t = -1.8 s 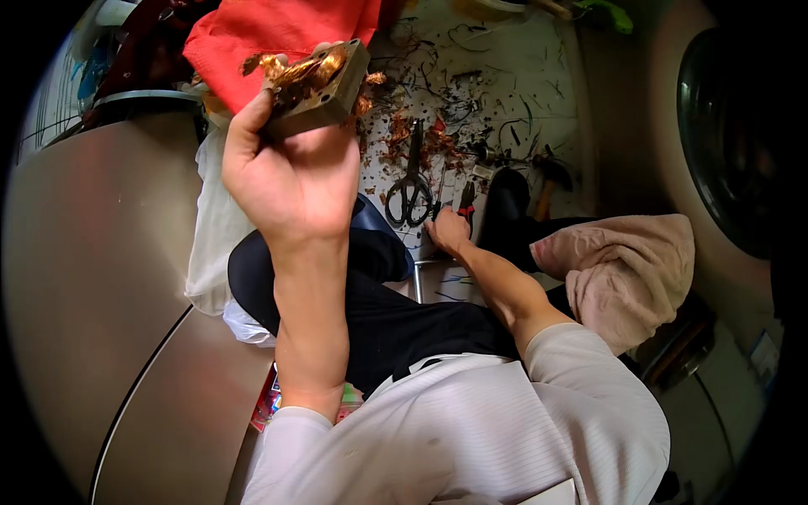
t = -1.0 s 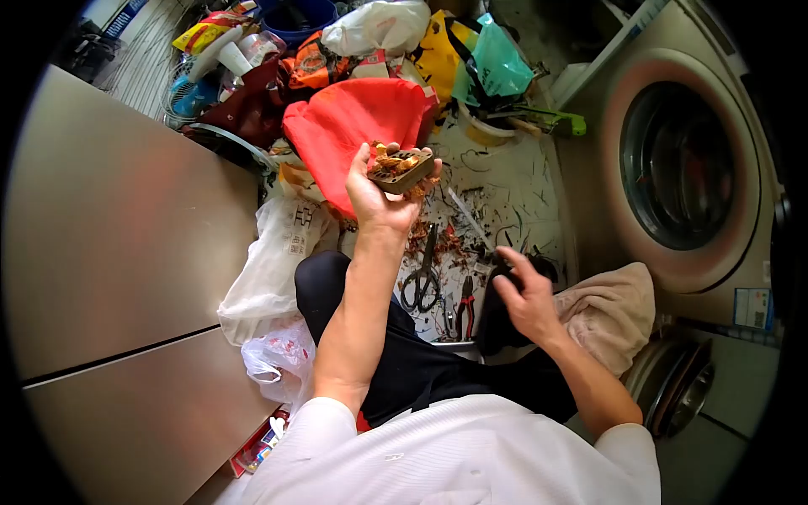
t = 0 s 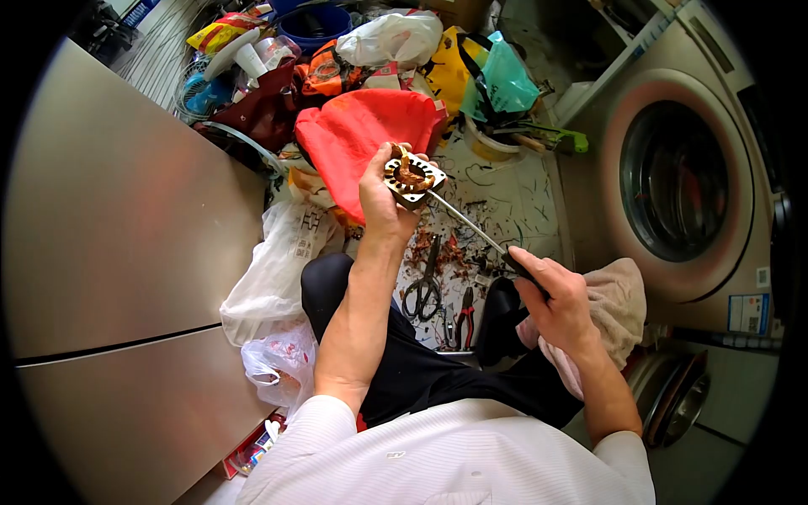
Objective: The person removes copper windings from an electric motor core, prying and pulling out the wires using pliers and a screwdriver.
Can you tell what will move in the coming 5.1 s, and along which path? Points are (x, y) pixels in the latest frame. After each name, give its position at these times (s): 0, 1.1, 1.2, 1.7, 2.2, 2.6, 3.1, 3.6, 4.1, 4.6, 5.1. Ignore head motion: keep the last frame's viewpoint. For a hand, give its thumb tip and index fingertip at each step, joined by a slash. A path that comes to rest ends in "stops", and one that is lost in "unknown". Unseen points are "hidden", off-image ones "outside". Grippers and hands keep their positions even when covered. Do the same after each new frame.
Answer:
square motor core with copper windings: (413, 178) (410, 178) (414, 180) (406, 179) (401, 178) (404, 182) (395, 174) (383, 179) (395, 177) (391, 176) (419, 181)
long screwdriver with black handle: (495, 246) (472, 256) (490, 247) (465, 249) (461, 242) (471, 241) (448, 243) (463, 232) (475, 220) (450, 231) (479, 220)
left hand: (381, 146)/(406, 146) (387, 151)/(403, 154) (391, 150)/(406, 152) (380, 162)/(398, 156) (372, 161)/(393, 153) (379, 167)/(392, 158) (366, 161)/(382, 151) (358, 167)/(373, 157) (373, 157)/(389, 153) (363, 165)/(383, 153) (393, 162)/(410, 154)
right hand: (522, 280)/(515, 247) (491, 285)/(489, 253) (515, 276)/(504, 242) (481, 279)/(478, 247) (477, 277)/(472, 244) (492, 272)/(485, 239) (459, 279)/(459, 246) (484, 265)/(479, 233) (500, 251)/(489, 219) (462, 264)/(462, 235) (492, 243)/(485, 220)

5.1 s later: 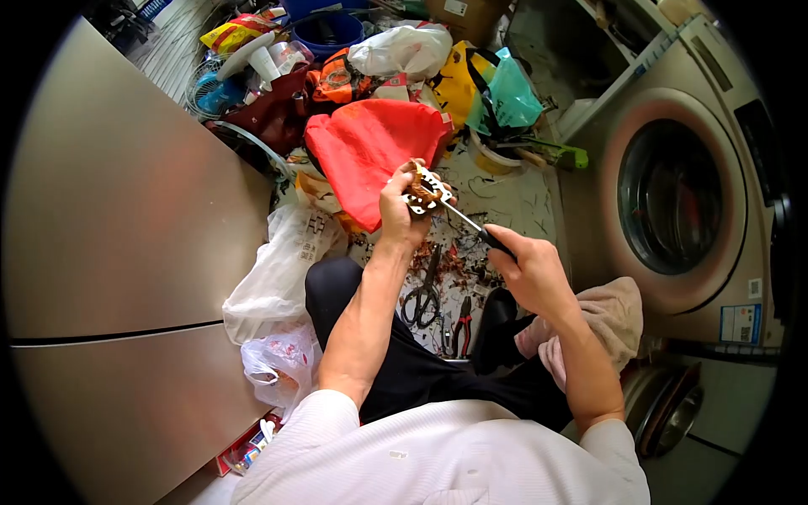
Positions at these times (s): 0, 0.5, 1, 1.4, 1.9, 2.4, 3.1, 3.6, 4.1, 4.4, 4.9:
square motor core with copper windings: (425, 191) (415, 190) (411, 185) (414, 190) (429, 194) (444, 205) (406, 187) (408, 183) (443, 189) (444, 201) (447, 202)
long screwdriver with black handle: (481, 230) (461, 237) (444, 240) (467, 231) (498, 225) (504, 214) (499, 217) (497, 214) (483, 176) (476, 180) (473, 180)
left hand: (402, 171)/(418, 165) (393, 173)/(412, 167) (386, 173)/(406, 161) (393, 169)/(411, 162) (424, 185)/(442, 164) (435, 185)/(448, 169) (373, 162)/(407, 162) (364, 165)/(406, 158) (413, 164)/(450, 153) (415, 174)/(450, 164) (417, 183)/(449, 170)
right hand: (493, 252)/(487, 230) (471, 262)/(471, 240) (448, 262)/(443, 243) (481, 251)/(480, 232) (524, 250)/(512, 222) (537, 232)/(527, 216) (518, 248)/(512, 223) (504, 239)/(501, 235) (479, 193)/(478, 206) (473, 215)/(467, 218) (469, 221)/(475, 207)

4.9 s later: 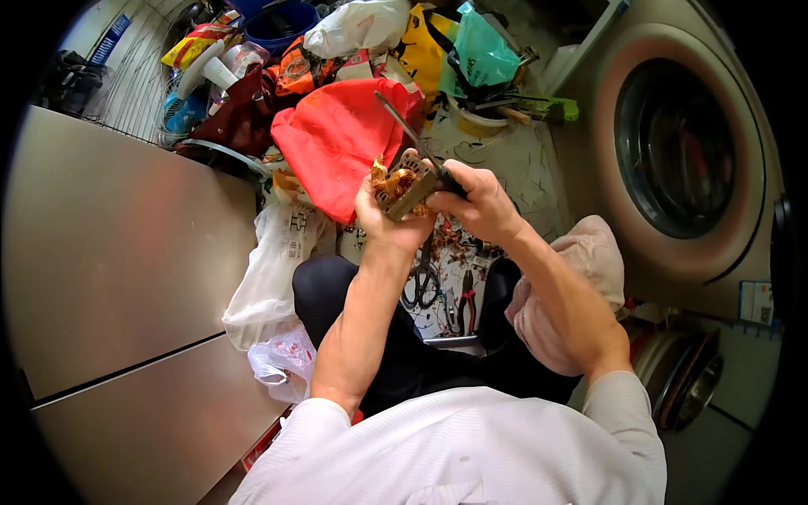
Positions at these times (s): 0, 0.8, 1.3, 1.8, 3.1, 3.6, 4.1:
square motor core with copper windings: (407, 187) (369, 168) (346, 180) (349, 175) (369, 171) (380, 188) (388, 194)
long screwdriver with black handle: (431, 158) (459, 205) hidden hidden hidden hidden hidden
pliers with red and black handles: (466, 299) (466, 299) (466, 292) (462, 292) (426, 239) (432, 248) (435, 257)
left hand: (374, 170)/(406, 150) (328, 152)/(364, 140) (307, 162)/(345, 145) (314, 153)/(346, 144) (325, 140)/(373, 123) (345, 151)/(398, 137) (357, 170)/(402, 140)
right hand: (433, 205)/(438, 188) (447, 221)/(449, 232) (462, 294)/(475, 293) (459, 299)/(475, 293) (440, 269)/(430, 280) (446, 277)/(434, 288) (443, 289)/(425, 297)

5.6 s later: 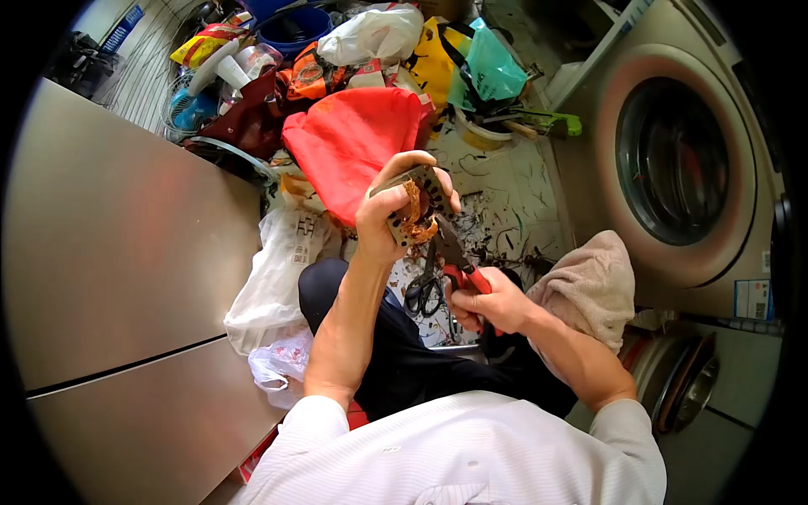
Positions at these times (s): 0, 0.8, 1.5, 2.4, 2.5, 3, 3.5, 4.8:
square motor core with copper windings: (417, 207) (445, 200) (428, 191) (416, 200) (417, 200) (424, 201) (433, 190) (431, 192)
pliers with red and black handles: (462, 270) (473, 280) (482, 253) (479, 248) (477, 251) (478, 249) (476, 262) (475, 255)
left hand: (397, 188)/(434, 157) (415, 180)/(466, 158) (413, 170)/(436, 160) (416, 180)/(420, 168) (418, 180)/(424, 170) (420, 184)/(433, 167) (448, 204)/(444, 169) (440, 200)/(432, 163)
right hand: (450, 303)/(456, 304) (472, 333)/(470, 327) (482, 276)/(462, 276) (483, 272)/(485, 263) (480, 273)/(486, 264) (479, 275)/(482, 269) (479, 289)/(486, 287) (474, 274)/(480, 279)

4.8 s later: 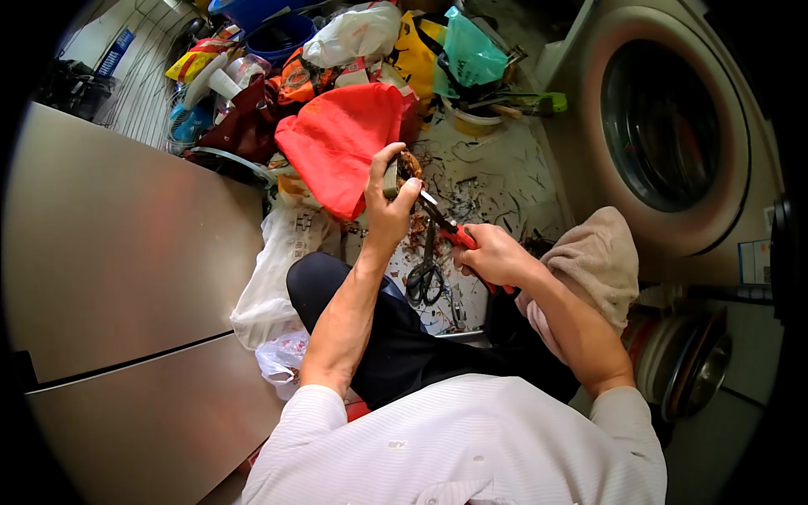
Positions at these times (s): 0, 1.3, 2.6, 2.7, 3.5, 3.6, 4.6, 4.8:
square motor core with copper windings: (404, 174) (427, 174) (441, 155) (431, 155) (420, 183) (422, 183) (415, 175) (415, 179)
pliers with red and black handles: (457, 234) (462, 244) (468, 228) (463, 224) (460, 236) (458, 235) (474, 225) (475, 222)
left hand: (413, 181)/(403, 147) (418, 173)/(427, 139) (411, 136)/(438, 113) (401, 134)/(427, 113) (400, 157)/(419, 158) (401, 157)/(419, 159) (399, 154)/(399, 141) (390, 150)/(409, 150)
right hand: (457, 252)/(465, 257) (457, 281)/(458, 273) (470, 267)/(470, 259) (458, 252)/(460, 254) (469, 265)/(440, 250) (459, 265)/(443, 258) (489, 250)/(496, 242) (494, 243)/(496, 233)

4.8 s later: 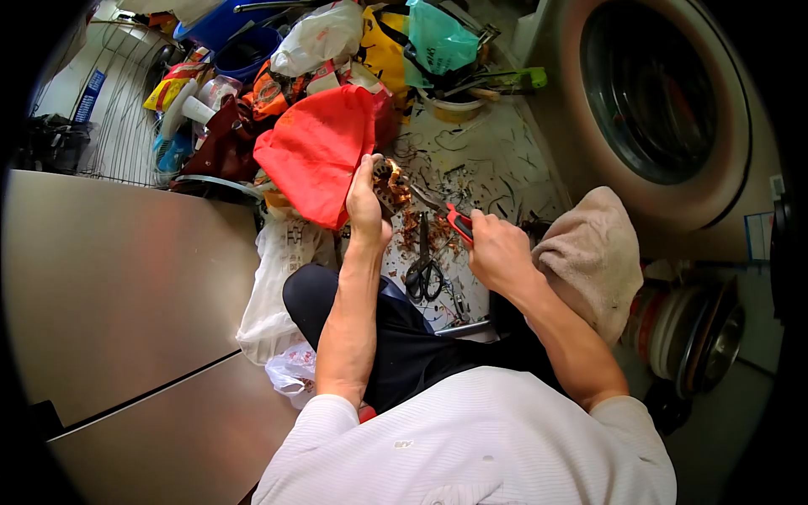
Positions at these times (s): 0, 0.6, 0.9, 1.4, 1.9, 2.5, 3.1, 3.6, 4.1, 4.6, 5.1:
square motor core with copper windings: (389, 183) (402, 193) (409, 198) (406, 202) (412, 204) (436, 239) (456, 258) (456, 216) (443, 239) (444, 232) (452, 251)
pliers with red and black handles: (457, 220) (456, 226) (460, 225) (462, 237) (466, 239) (469, 289) (480, 301) (477, 261) (462, 289) (466, 287) (489, 282)
left hand: (359, 157)/(380, 154) (391, 163)/(409, 165) (410, 174)/(409, 171) (406, 189)/(411, 173) (415, 182)/(424, 187) (439, 231)/(454, 230) (458, 255)/(476, 263) (457, 193)/(459, 201) (447, 233)/(452, 233) (451, 228)/(455, 227) (466, 250)/(477, 240)
right hand: (479, 239)/(481, 229) (475, 246)/(465, 217) (484, 239)/(483, 227) (473, 259)/(475, 251) (469, 253)/(479, 248) (474, 321)/(489, 317) (492, 333)/(505, 332) (474, 289)/(490, 290) (465, 325)/(476, 327) (466, 319)/(480, 322) (501, 304)/(511, 300)

